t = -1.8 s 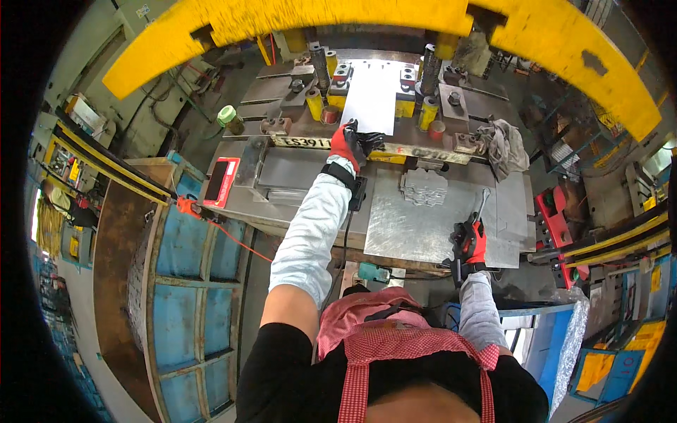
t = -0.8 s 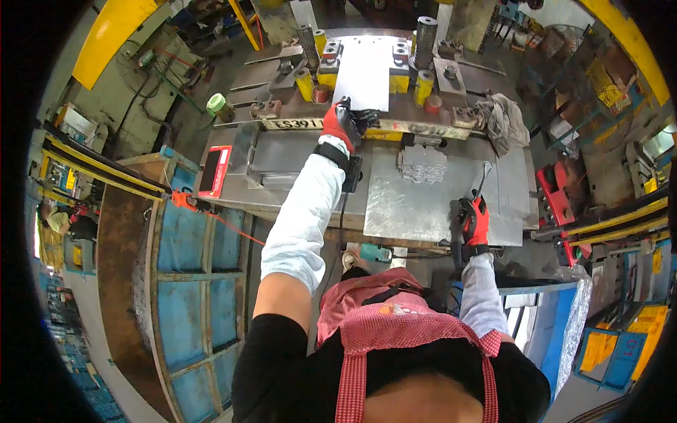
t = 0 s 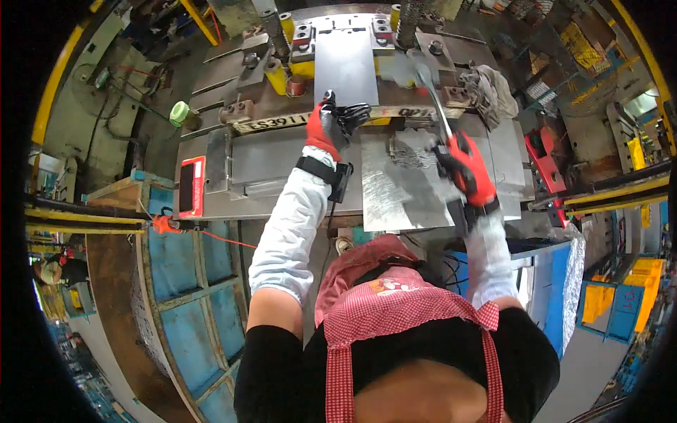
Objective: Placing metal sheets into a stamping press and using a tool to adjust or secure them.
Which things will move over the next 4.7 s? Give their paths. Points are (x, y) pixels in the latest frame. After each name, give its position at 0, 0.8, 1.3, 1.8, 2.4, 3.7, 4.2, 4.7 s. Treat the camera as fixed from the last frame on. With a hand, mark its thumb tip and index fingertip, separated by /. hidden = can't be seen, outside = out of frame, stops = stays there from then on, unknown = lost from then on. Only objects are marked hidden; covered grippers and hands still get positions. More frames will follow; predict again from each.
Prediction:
metal magnetic pickup tool: (437, 106) (471, 172) (470, 170) (470, 170) (469, 170) (382, 44) (443, 113) (444, 165)
rectangular metal sheet: (345, 66) (351, 45) (351, 45) (351, 45) (351, 45) (351, 45) (351, 45) (343, 36)
small stamped metal part: (400, 70) (419, 146) (419, 146) (419, 146) (419, 146) hidden hidden hidden
small stamped metal part: hidden hidden hidden hidden hidden hidden (412, 82) (415, 145)
left hand: (327, 92)/(355, 101) (320, 94)/(338, 90) (319, 216)/(311, 199) (319, 213)/(310, 197) (318, 212)/(310, 198) (324, 214)/(318, 203) (332, 112)/(344, 110) (349, 74)/(356, 77)
right hand: (439, 150)/(435, 130) (465, 195)/(463, 186) (462, 194)/(461, 184) (460, 192)/(461, 187) (462, 193)/(461, 188) (398, 78)/(391, 69) (447, 155)/(444, 131) (445, 194)/(444, 178)

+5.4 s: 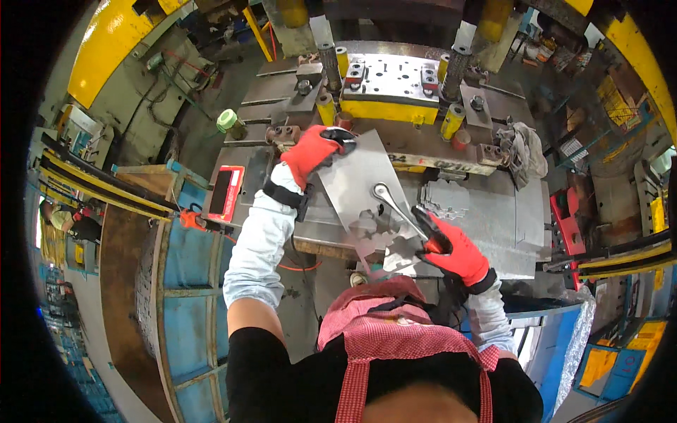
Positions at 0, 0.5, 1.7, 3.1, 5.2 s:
metal magnetic pickup tool: (403, 214) (423, 108) (498, 225) (500, 226) (460, 205)
rectangular metal sheet: (368, 199) (394, 99) (393, 109) hidden (180, 301)
left hand: (338, 149)/(349, 141) (360, 147)/(389, 158) (373, 134)/(397, 137) (371, 132)/(394, 136) (184, 341)/(186, 330)
right hand: (428, 257)/(426, 215) (435, 132)/(428, 128) (486, 242)/(486, 238) (487, 242)/(488, 244) (464, 232)/(459, 230)

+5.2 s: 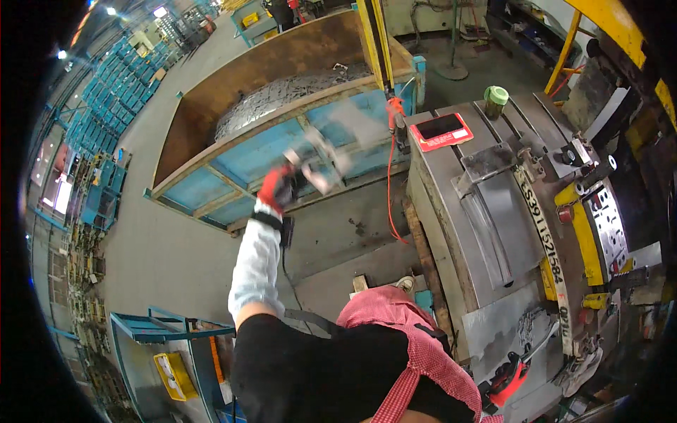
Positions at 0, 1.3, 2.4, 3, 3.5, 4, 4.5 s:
metal magnetic pickup tool: (540, 345) (519, 302) (572, 304) (524, 386) (520, 386) stops
rectangular metal sheet: hidden (505, 229) (601, 248) stops
left hand: (286, 163)/(298, 159) (480, 254)/(489, 245) (570, 241)/(570, 252) (577, 237)/(579, 243) (574, 233)/(576, 237) (577, 235)/(579, 238) (577, 241)/(580, 248)
right hand: (520, 361)/(518, 355) (506, 338)/(521, 319) (552, 332)/(552, 327) (506, 386)/(510, 382) (501, 388)/(501, 385) stops

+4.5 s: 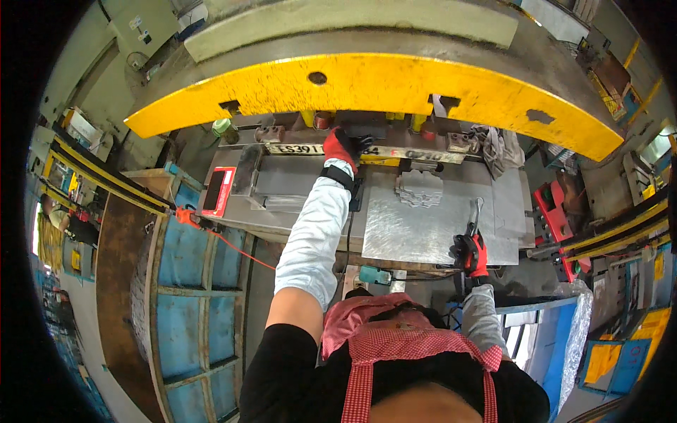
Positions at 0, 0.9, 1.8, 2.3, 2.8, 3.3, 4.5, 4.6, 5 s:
metal magnetic pickup tool: (477, 218) (418, 133) (441, 199) (474, 217) (473, 219) (472, 218) (471, 208) (462, 193) (385, 88)
left hand: (346, 122)/(358, 120) (337, 125)/(347, 121) (348, 115)/(363, 116) (326, 165)/(334, 161) (328, 240)/(322, 225) (327, 239)/(321, 224) (328, 232)/(321, 223) (332, 226)/(326, 220) (364, 138)/(371, 138)
right hand: (467, 237)/(469, 235) (411, 164)/(411, 151) (441, 222)/(441, 212) (465, 239)/(468, 226) (464, 240)/(465, 232) (465, 240)/(465, 232) (459, 233)/(466, 216) (453, 225)/(463, 201) (385, 88)/(386, 97)

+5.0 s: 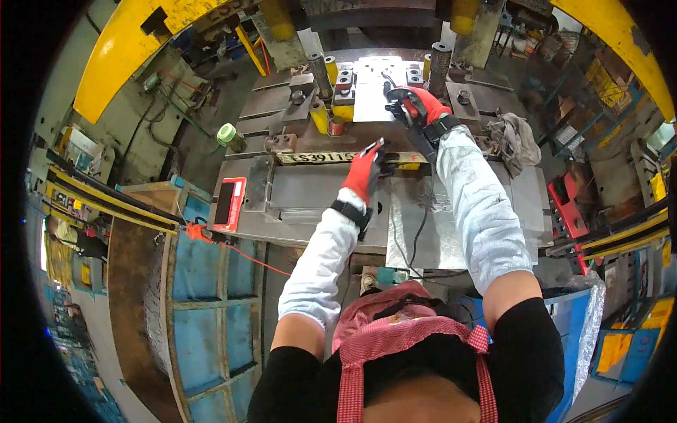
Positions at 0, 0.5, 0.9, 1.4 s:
metal magnetic pickup tool: (397, 93) (458, 211) (446, 198) (407, 148)
rectangular metal sheet: (376, 91) (369, 88) (354, 185) (377, 150)
left hand: (377, 147)/(384, 146) (369, 126)/(368, 121) (333, 151)/(336, 139) (316, 139)/(341, 136)
right hand: (397, 93)/(399, 102) (462, 235)/(461, 218) (454, 238)/(458, 204) (431, 182)/(425, 162)

